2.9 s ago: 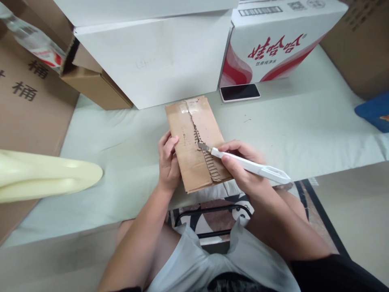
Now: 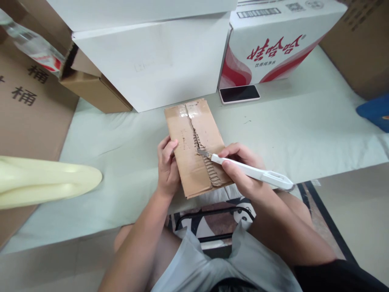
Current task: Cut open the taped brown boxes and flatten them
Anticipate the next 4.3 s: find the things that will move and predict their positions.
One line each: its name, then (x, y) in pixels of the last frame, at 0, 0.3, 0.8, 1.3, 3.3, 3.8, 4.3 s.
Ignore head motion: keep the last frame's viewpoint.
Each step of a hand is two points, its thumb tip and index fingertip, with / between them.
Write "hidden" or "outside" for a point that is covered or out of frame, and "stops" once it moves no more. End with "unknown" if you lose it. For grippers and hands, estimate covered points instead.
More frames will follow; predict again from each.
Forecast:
small taped brown cardboard box: (198, 148) (198, 148) (197, 148) (198, 148) hidden (184, 138) (190, 128)
white utility knife: (248, 170) (248, 170) (248, 170) (248, 170) (251, 164) (267, 158) (244, 156)
right hand: (220, 161)/(218, 162) (221, 161)/(219, 162) (220, 161)/(219, 162) (220, 161)/(219, 162) (257, 147)/(243, 164) (252, 147)/(253, 156) (233, 149)/(235, 158)

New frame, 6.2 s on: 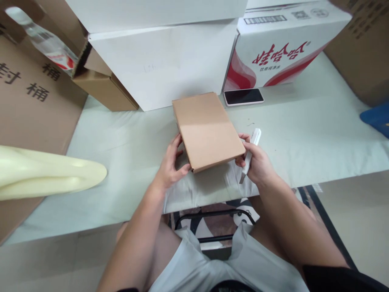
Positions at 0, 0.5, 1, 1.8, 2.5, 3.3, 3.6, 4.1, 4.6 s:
white utility knife: (250, 154) (249, 155) (247, 155) (247, 154) (244, 155) (241, 157) (241, 159) (246, 160) (239, 160)
left hand: (189, 169)/(182, 136) (188, 162)/(186, 138) (187, 159)/(186, 138) (188, 157)/(187, 138) (190, 154)/(192, 140) (185, 151)/(190, 139) (184, 152)/(190, 141) (187, 155)/(191, 142) (181, 163)/(182, 136)
right hand: (240, 144)/(239, 138) (239, 144)/(238, 138) (236, 145)/(236, 139) (236, 144)/(237, 142) (233, 145)/(236, 144) (230, 147)/(234, 148) (230, 148)/(234, 150) (235, 151)/(238, 152) (232, 145)/(235, 150)

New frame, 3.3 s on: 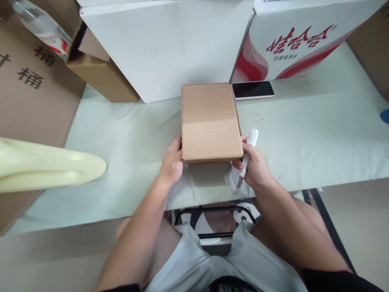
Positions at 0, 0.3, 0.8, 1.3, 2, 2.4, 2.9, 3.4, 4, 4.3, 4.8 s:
white utility knife: (248, 156) (248, 158) (253, 159) (246, 159) (262, 157) (264, 158) (261, 160) (257, 161) stops
left hand: (188, 147)/(193, 134) (187, 148)/(193, 136) (189, 152)/(194, 137) (183, 160)/(185, 130) (183, 153)/(178, 129) (181, 155)/(183, 131) (187, 165)/(193, 146) (185, 166)/(198, 155) (196, 165)/(201, 144) (194, 165)/(198, 145) (194, 163)/(197, 144)
right hand: (237, 144)/(240, 145) (237, 146)/(240, 147) (241, 149)/(245, 149) (239, 143)/(241, 147) (262, 140)/(260, 146) (252, 150)/(253, 155) (248, 151)/(250, 161) (245, 152)/(245, 164) (244, 151)/(241, 164) stops

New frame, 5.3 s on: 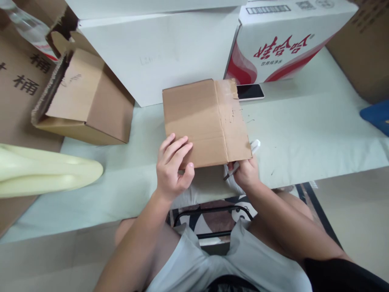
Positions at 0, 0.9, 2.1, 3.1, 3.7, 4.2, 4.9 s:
small taped brown cardboard box: (206, 125) (206, 131) (211, 125) (213, 122) stops
white utility knife: (247, 157) (228, 173) (242, 157) (240, 160) (237, 161) (236, 162) (233, 165)
left hand: (190, 163)/(193, 146) (188, 163)/(192, 155) (196, 163)/(184, 140) (191, 155)/(180, 140) (189, 155)/(181, 140) (188, 154)/(185, 139) (188, 153)/(186, 138)
right hand: (235, 149)/(233, 165) (228, 154)/(228, 165) (241, 140)/(242, 148) (239, 142)/(239, 149) (236, 145)/(237, 151) (235, 146)/(236, 151) (234, 148)/(233, 157)

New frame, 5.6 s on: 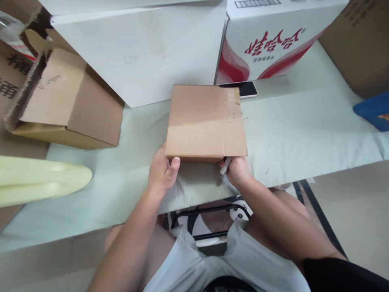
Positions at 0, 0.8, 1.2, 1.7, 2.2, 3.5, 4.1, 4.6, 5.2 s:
left hand: (178, 157)/(179, 140) (177, 157)/(177, 141) (178, 157)/(180, 144) (177, 157)/(179, 142) (177, 156)/(179, 141) (178, 157)/(180, 144) stops

